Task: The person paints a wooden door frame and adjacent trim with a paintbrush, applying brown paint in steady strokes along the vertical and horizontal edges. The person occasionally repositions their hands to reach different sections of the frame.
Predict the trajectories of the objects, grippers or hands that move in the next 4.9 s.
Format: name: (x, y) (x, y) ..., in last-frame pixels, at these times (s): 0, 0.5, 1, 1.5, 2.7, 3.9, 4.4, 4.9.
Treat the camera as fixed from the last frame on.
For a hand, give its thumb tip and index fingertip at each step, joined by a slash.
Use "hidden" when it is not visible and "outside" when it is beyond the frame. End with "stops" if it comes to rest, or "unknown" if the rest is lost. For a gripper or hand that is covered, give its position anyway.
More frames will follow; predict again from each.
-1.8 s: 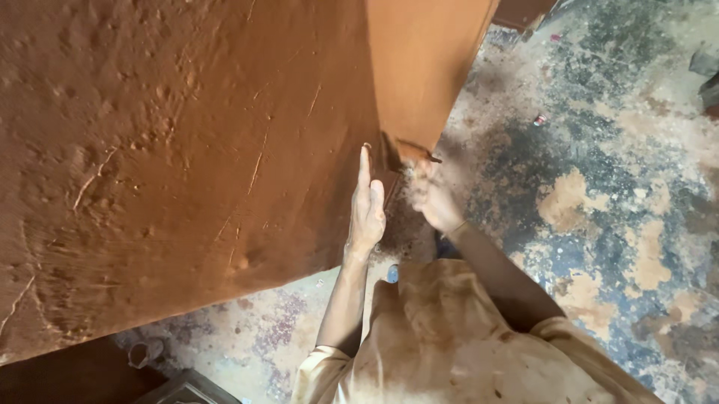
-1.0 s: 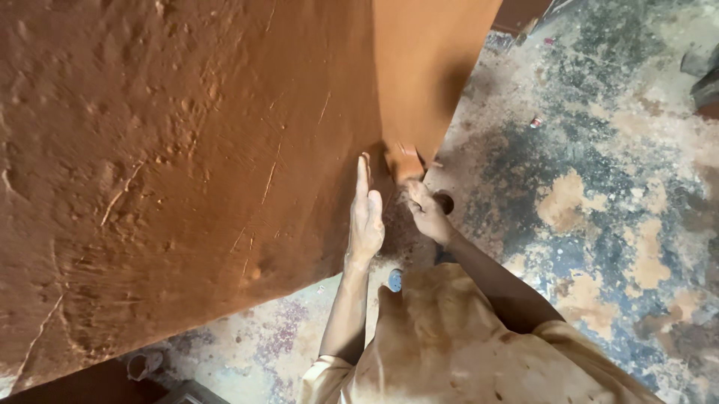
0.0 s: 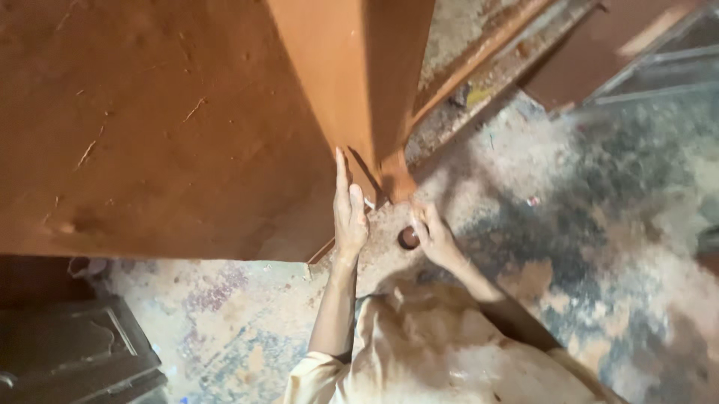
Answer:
wide paintbrush with wooden handle: (400, 186) (421, 133) (401, 162) (418, 126) (600, 33) (409, 204) (606, 52) (516, 64)
left hand: (354, 185)/(337, 154) (357, 191)/(336, 163) (357, 187)/(342, 162) (373, 171)/(349, 150) (413, 172)/(383, 155) (393, 195)/(362, 174) (407, 190)/(378, 169) (458, 137)/(418, 116)
right hand: (418, 218)/(419, 206) (467, 183)/(457, 155) (420, 198)/(422, 184) (464, 172)/(451, 146) (595, 70)/(588, 73) (448, 219)/(429, 196) (594, 94)/(594, 84) (551, 103)/(542, 88)

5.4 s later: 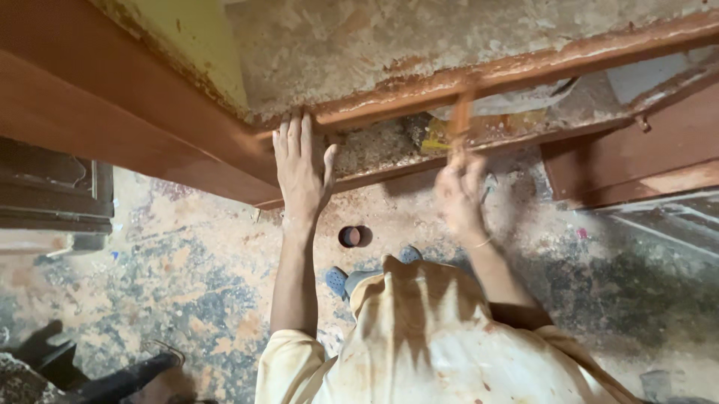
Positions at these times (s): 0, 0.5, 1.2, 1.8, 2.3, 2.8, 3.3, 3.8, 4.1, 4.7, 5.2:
wide paintbrush with wooden handle: (460, 121) (565, 113) (436, 133) (416, 140) (540, 119) (416, 146) (653, 90) (660, 94) outside outside (647, 96)
left hand: (333, 147)/(305, 116) (328, 148)/(299, 120) (315, 150)/(293, 122) (313, 152)/(293, 117) (308, 153)/(282, 109) (358, 139)/(331, 96) (456, 118)/(428, 80) (455, 122)/(432, 81) (465, 128)/(435, 78) (457, 125)/(433, 80) (462, 125)/(441, 78)
right hand: (463, 164)/(456, 170) (569, 155)/(565, 147) (449, 179)/(443, 166) (401, 189)/(412, 165) (517, 168)/(529, 154) (438, 192)/(440, 168) (627, 139)/(635, 128) (663, 146)/(664, 124) outside outside (637, 148)/(640, 128)

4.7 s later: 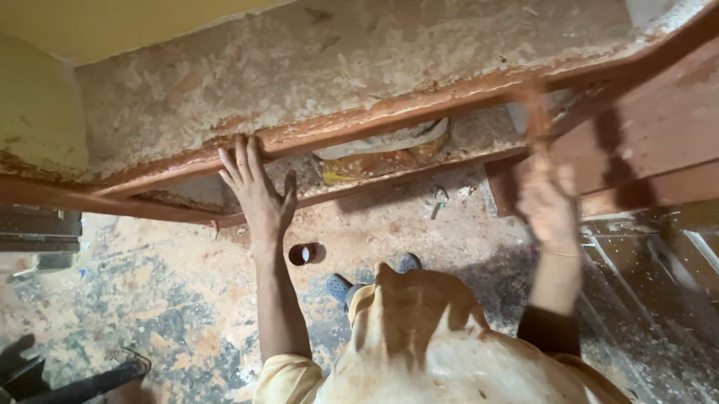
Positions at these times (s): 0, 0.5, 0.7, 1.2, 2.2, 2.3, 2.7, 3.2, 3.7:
wide paintbrush with wooden handle: (538, 123) (462, 141) (385, 174) (649, 114) (568, 128) (495, 130) (467, 144) (490, 125) (390, 193)
left hand: (291, 172)/(247, 136) (298, 172)/(256, 134) (294, 170)/(254, 133) (293, 175)/(253, 137) (297, 172)/(259, 134) (300, 172)/(263, 133) (290, 174)/(254, 135) (288, 174)/(247, 138) (357, 180)/(335, 144)
right hand: (543, 168)/(540, 159) (460, 190)/(459, 172) (420, 208)/(416, 192) (625, 153)/(625, 134) (546, 166)/(547, 149) (483, 176)/(483, 161) (477, 185)/(476, 167) (474, 174)/(479, 161) (407, 230)/(407, 210)

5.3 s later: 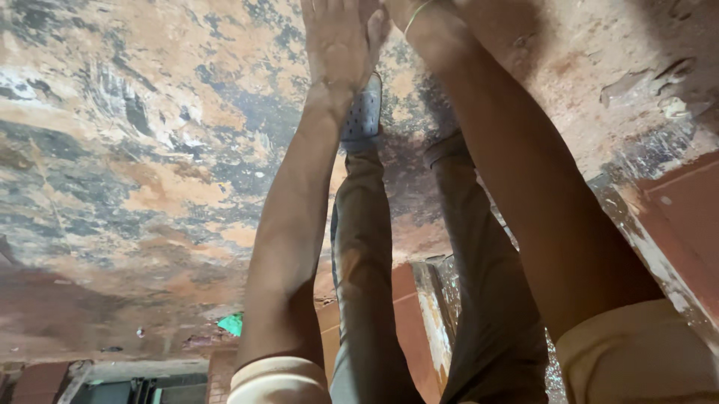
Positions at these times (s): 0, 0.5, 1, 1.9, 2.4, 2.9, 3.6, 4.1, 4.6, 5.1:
wide paintbrush with wooden handle: hidden outside (519, 166) (623, 153) outside (611, 189) (570, 206) outside (550, 210) outside
left hand: (381, 11)/outside (420, 70)/(391, 16) (440, 219)/(419, 183) (568, 204)/(564, 147) (594, 178)/(596, 118) (579, 189)/(577, 132) (579, 191)/(582, 135) (567, 202)/(572, 152) (566, 207)/(573, 155) (555, 207)/(562, 159)
right hand: (403, 13)/outside (468, 50)/(478, 7) (523, 218)/(533, 194) (590, 218)/(611, 191) (643, 180)/(692, 143) (593, 220)/(616, 195) (539, 243)/(564, 221) (714, 243)/outside (519, 222)/(545, 207) (688, 222)/(717, 188)

